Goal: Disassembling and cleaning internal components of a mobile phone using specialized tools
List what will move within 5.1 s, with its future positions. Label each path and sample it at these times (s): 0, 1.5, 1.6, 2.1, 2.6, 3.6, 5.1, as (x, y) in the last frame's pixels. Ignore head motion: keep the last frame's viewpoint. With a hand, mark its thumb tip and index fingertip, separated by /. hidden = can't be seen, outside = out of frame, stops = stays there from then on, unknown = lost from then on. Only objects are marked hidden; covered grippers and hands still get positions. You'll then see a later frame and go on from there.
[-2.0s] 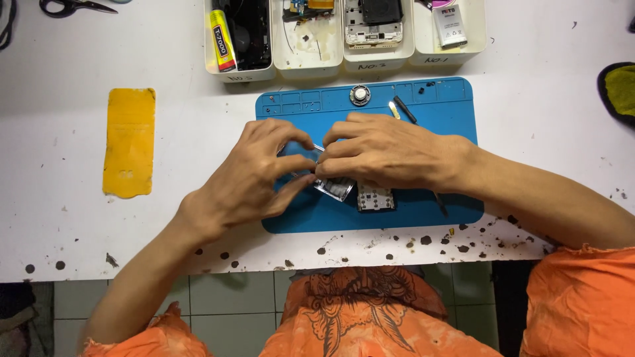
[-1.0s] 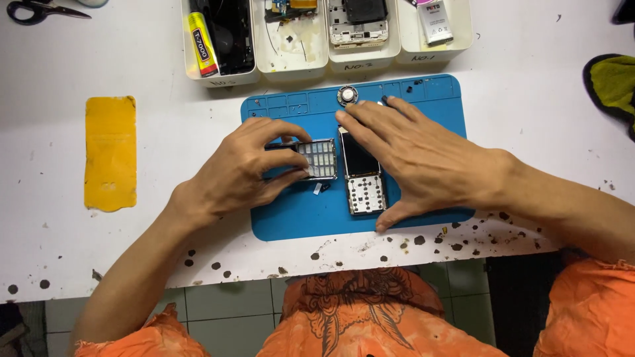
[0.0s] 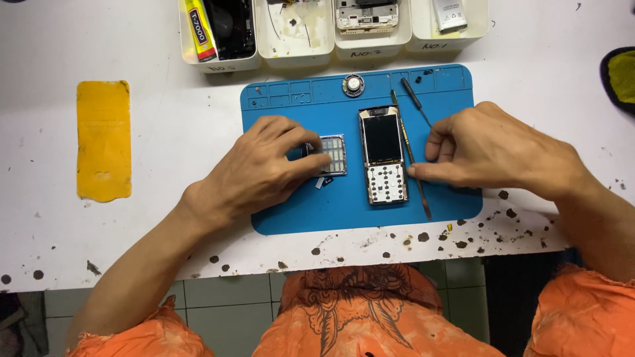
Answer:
gold metal spudger: (411, 156) (423, 173) (418, 178) (413, 201) (409, 203) (403, 218) (403, 214)
left hand: (314, 163)/(325, 158) (325, 162)/(323, 162) (324, 162)/(322, 162) (327, 159)/(322, 161) (326, 156)/(320, 160) (330, 162)/(324, 166) (332, 157)/(324, 160)
right hand: (412, 175)/(434, 169) (419, 186)/(386, 154) (409, 189)/(383, 165) (382, 205)/(373, 194) (376, 210)/(372, 192) (372, 221)/(365, 200) (377, 217)/(366, 196)

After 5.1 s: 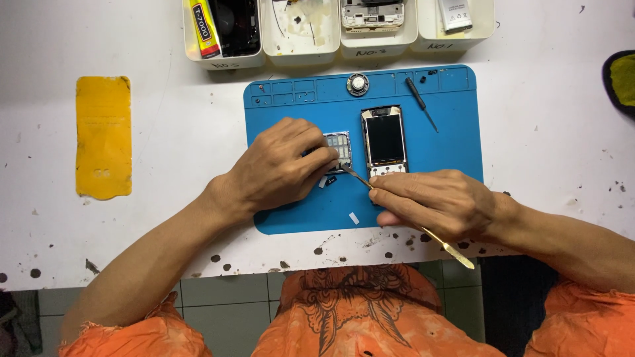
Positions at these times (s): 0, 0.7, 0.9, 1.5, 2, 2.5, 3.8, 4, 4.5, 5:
phone front housing with rubber keypad: (315, 155) (314, 155) (315, 153) (302, 134) (303, 136) (303, 133) (306, 134) (306, 141) stops
gold metal spudger: (407, 215) (396, 215) (385, 214) (364, 159) (382, 163) (414, 161) (359, 221) (359, 218) (360, 216) (365, 217)
left hand: (336, 158)/(328, 160) (334, 160)/(332, 154) (331, 153)/(329, 155) (309, 120)/(317, 122) (315, 129)/(316, 122) (318, 134)/(317, 124) (321, 129)/(323, 130) (321, 132)/(326, 129) (319, 133)/(324, 131) (320, 135)/(328, 126)
right hand: (381, 218)/(371, 197) (379, 218)/(355, 204) (370, 213)/(361, 212) (338, 165)/(338, 163) (349, 192)/(340, 147) (389, 214)/(365, 136) (346, 225)/(345, 219) (356, 223)/(358, 212) (362, 221)/(368, 216) (377, 212)/(380, 220)

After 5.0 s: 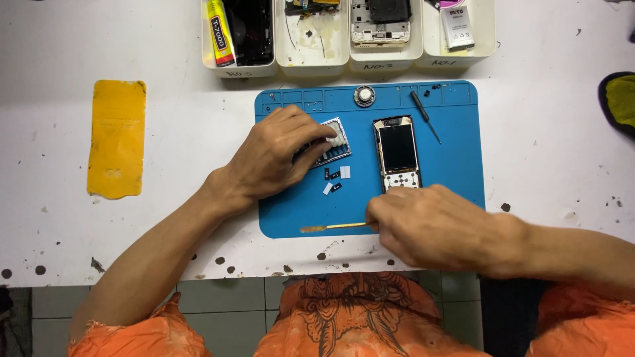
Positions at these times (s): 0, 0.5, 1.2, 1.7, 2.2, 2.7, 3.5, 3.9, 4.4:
gold metal spudger: (369, 224) (409, 127) (429, 139) (421, 172) (414, 183) (397, 198) (395, 201) (398, 196) (392, 204)
left hand: (328, 143)/(336, 135) (325, 150)/(336, 148) (333, 149)/(337, 144) (340, 147)/(340, 143) (340, 142)/(341, 144) (340, 141)/(341, 143) (336, 151)/(336, 147) (335, 141)/(335, 144) (340, 148)/(335, 145)
right hand: (381, 219)/(384, 228) (397, 134)/(402, 122) (396, 140)/(396, 137) (391, 171)/(385, 169) (389, 180)/(383, 177) (370, 188)/(371, 178) (361, 181)/(356, 172) (358, 178)/(355, 166) (356, 180)/(352, 167)

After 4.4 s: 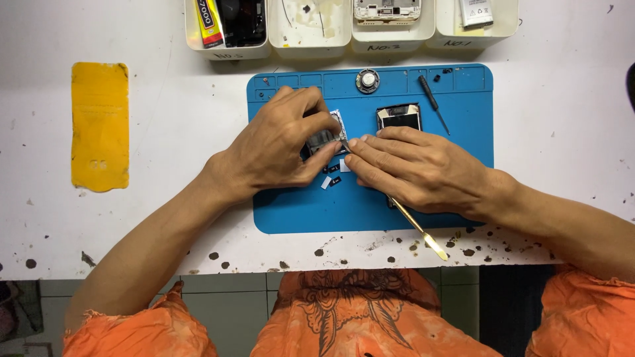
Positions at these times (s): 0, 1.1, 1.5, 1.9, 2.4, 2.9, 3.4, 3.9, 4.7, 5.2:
gold metal spudger: (394, 200) (401, 191) (392, 199) (391, 200) (390, 200) (409, 187) (406, 184) (405, 186) (405, 185) (408, 180)
left hand: (339, 139)/(334, 135) (337, 128)/(333, 132) (336, 126)/(335, 131) (336, 127)/(335, 130) (335, 125)/(334, 130) (337, 127)/(334, 130) (335, 128)/(333, 131) (326, 154)/(321, 141) (324, 131)/(321, 134) (322, 130)/(322, 132)

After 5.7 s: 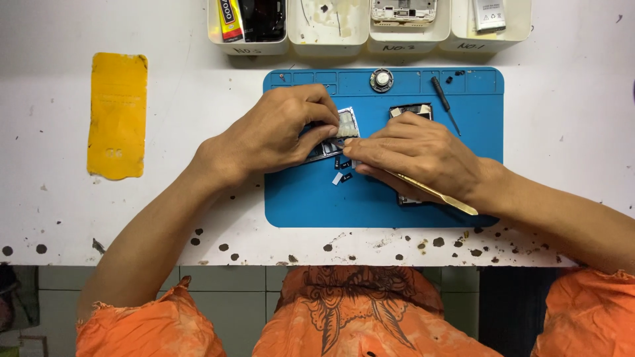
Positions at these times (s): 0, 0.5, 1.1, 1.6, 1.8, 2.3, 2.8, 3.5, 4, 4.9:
gold metal spudger: (406, 178) (403, 174) (412, 150) (398, 177) (397, 179) (391, 191) (402, 174) (407, 162) (387, 185) (379, 179)
left hand: (336, 126)/(337, 128) (313, 139)/(326, 127) (327, 132)/(329, 129) (330, 129)/(330, 130) (330, 128)/(328, 129) (319, 138)/(330, 130) (324, 143)/(331, 130) (328, 133)/(326, 130) (330, 124)/(333, 124) (318, 128)/(329, 119)
right hand: (360, 163)/(347, 155) (358, 159)/(343, 149) (361, 148)/(349, 140) (356, 162)/(345, 155) (357, 162)/(344, 154) (349, 169)/(340, 155) (352, 161)/(343, 149) (353, 159)/(345, 146) (344, 165)/(339, 151) (344, 165)/(344, 147)

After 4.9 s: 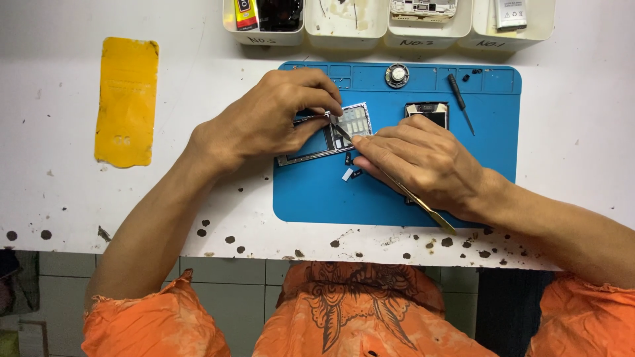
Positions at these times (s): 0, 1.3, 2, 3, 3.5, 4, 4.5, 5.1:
phone front housing with rubber keypad: (327, 134) (327, 138) (330, 127) (364, 122) (352, 131) (357, 132) (356, 129) (353, 117)
gold metal spudger: (391, 177) (459, 108) (393, 62) (383, 83) (374, 106) (390, 92) stops
left hand: (329, 123)/(341, 114) (320, 162)/(334, 115) (332, 133)/(340, 108) (363, 145)/(355, 118) (366, 142)/(356, 132) (357, 126)/(352, 122) (370, 133)/(361, 118) (372, 118)/(368, 106)
right hand: (356, 161)/(356, 143) (399, 121)/(380, 98) (374, 117)/(376, 98) (384, 123)/(367, 119) (373, 134)/(363, 139) (376, 142)/(359, 97) (376, 134)/(359, 89) (381, 133)/(360, 78)

